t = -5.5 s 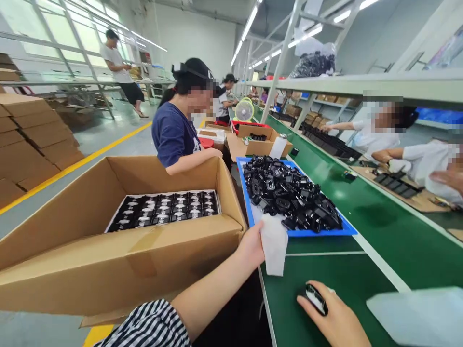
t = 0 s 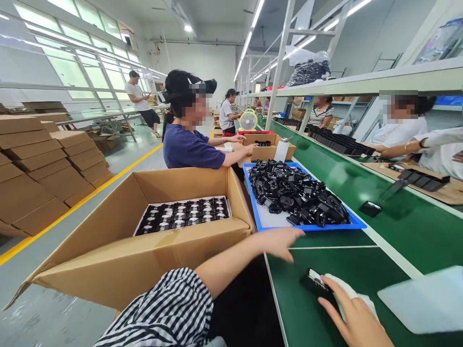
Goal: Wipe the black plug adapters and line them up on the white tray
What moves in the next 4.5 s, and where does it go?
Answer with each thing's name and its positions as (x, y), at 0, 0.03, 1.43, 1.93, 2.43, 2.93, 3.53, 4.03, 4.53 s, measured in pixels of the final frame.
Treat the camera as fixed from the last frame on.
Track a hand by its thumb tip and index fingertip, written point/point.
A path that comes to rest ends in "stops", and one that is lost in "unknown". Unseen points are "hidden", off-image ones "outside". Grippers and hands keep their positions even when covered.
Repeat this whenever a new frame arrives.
white wiping cloth: (349, 291) (349, 291) (349, 291) (349, 291) (350, 291) (351, 291) (332, 241) (347, 265) hidden
black adapter body: (370, 208) (370, 208) (425, 244) (378, 250) (327, 257) (325, 252) (318, 249) (326, 252) (324, 241)
black pronged plug cap: hidden hidden (251, 239) (272, 245) (297, 243) hidden hidden (301, 241) (322, 235)
left hand: (288, 249)/(299, 228) (284, 236)/(292, 216) (251, 240)/(253, 232) (275, 253)/(270, 240) (297, 245)/(293, 241) (317, 257)/(315, 234) (324, 258)/(320, 246) (298, 237)/(300, 223) (320, 234)/(321, 233)
right hand: (322, 290)/(317, 272) (321, 288)/(317, 272) (417, 242)/(430, 237) unknown

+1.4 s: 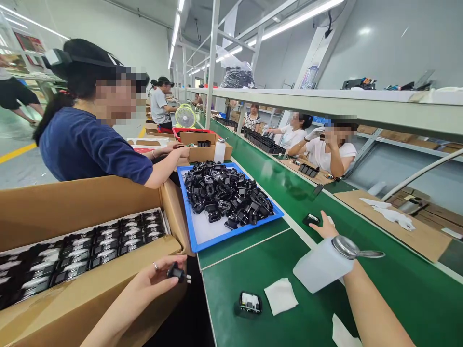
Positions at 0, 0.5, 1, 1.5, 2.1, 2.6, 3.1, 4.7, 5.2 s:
white wiping cloth: (281, 296) (279, 295) (277, 294) (276, 293) (259, 248) (273, 270) hidden hidden hidden
black adapter body: (313, 221) (290, 236) (258, 259) (256, 255) (251, 253) (256, 257) (253, 248) (264, 257) (256, 258)
black pronged plug cap: (177, 274) (200, 274) (231, 254) hidden hidden (235, 251) (251, 241) (263, 254) (256, 254)
left hand: (176, 276)/(182, 261) (205, 284)/(203, 265) (233, 256)/(230, 251) (250, 263)/(248, 238) (256, 261)/(253, 248) (233, 249)/(234, 232) (250, 241)/(251, 239) (257, 261)/(253, 258) unknown

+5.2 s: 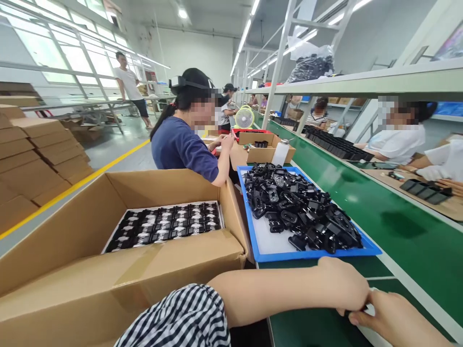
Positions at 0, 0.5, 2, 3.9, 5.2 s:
black adapter body: (342, 303) (329, 299) (327, 295) (327, 295) hidden
black pronged plug cap: (342, 297) (330, 292) (339, 295) (339, 295) hidden
right hand: (353, 303)/(346, 309) (331, 293)/(327, 289) outside/(330, 339) outside/(329, 335) unknown

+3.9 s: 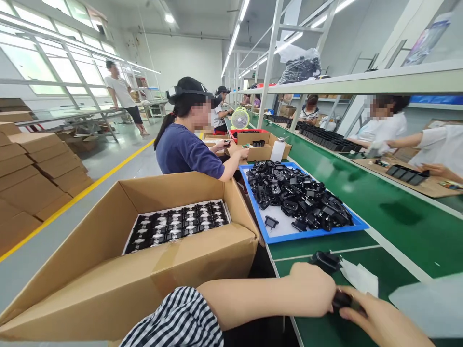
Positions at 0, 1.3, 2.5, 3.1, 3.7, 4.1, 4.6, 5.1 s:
white wiping cloth: (360, 278) (360, 278) (360, 278) (365, 275) (377, 240) (374, 249) (372, 252) (375, 254)
white plastic dispenser bottle: (433, 307) (433, 307) (433, 307) (433, 307) (440, 284) (441, 293) (462, 297) outside

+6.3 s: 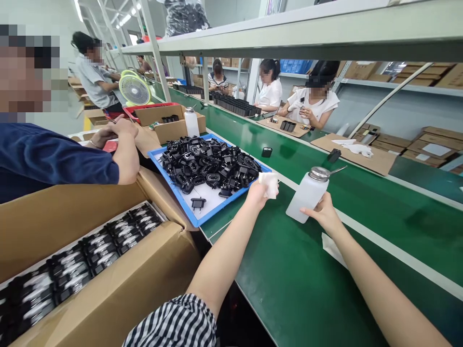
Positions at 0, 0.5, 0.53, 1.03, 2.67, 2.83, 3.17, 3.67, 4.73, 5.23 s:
white wiping cloth: (269, 185) (273, 191) (273, 192) hidden (242, 179) (235, 186) (230, 201) (256, 214) (263, 210) (256, 211)
black adapter body: hidden hidden hidden hidden hidden (273, 223) (253, 231) (253, 231) (253, 231) (246, 219)
left hand: (270, 188)/(274, 175) (280, 185)/(281, 189) (280, 186)/(282, 189) (278, 197)/(276, 198) (238, 178)/(239, 167) (231, 197)/(228, 176) (227, 200)/(228, 188) (250, 204)/(256, 198) (257, 224)/(248, 199) (252, 226)/(243, 214)
right hand: (300, 206)/(313, 191) (318, 205)/(314, 195) (321, 203)/(316, 195) (335, 198)/(326, 201) unknown

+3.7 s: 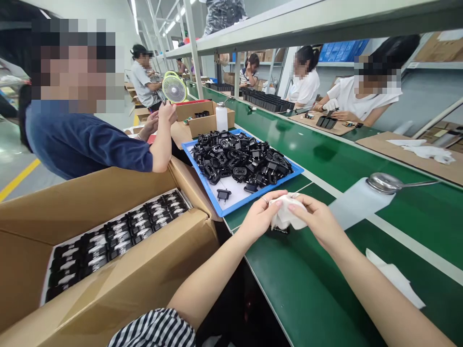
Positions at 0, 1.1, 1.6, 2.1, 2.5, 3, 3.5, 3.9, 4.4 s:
white wiping cloth: (288, 211) (295, 209) (285, 209) (278, 209) (265, 217) (271, 224) (297, 224) (293, 220) (293, 220)
black adapter body: (281, 228) (281, 228) (273, 217) (270, 218) (267, 218) (262, 219) (267, 224) (267, 224) (272, 223)
black pronged plug cap: (224, 195) (224, 195) (224, 195) (224, 195) (224, 195) (224, 195) (226, 195) (259, 204) (271, 217)
left hand: (280, 200)/(287, 194) (288, 222)/(278, 195) (280, 225)/(270, 210) (273, 224)/(266, 213) (266, 221)/(264, 222) (265, 220)/(266, 214) (222, 196)/(229, 187) (250, 199)/(258, 198) (269, 229)/(272, 214)

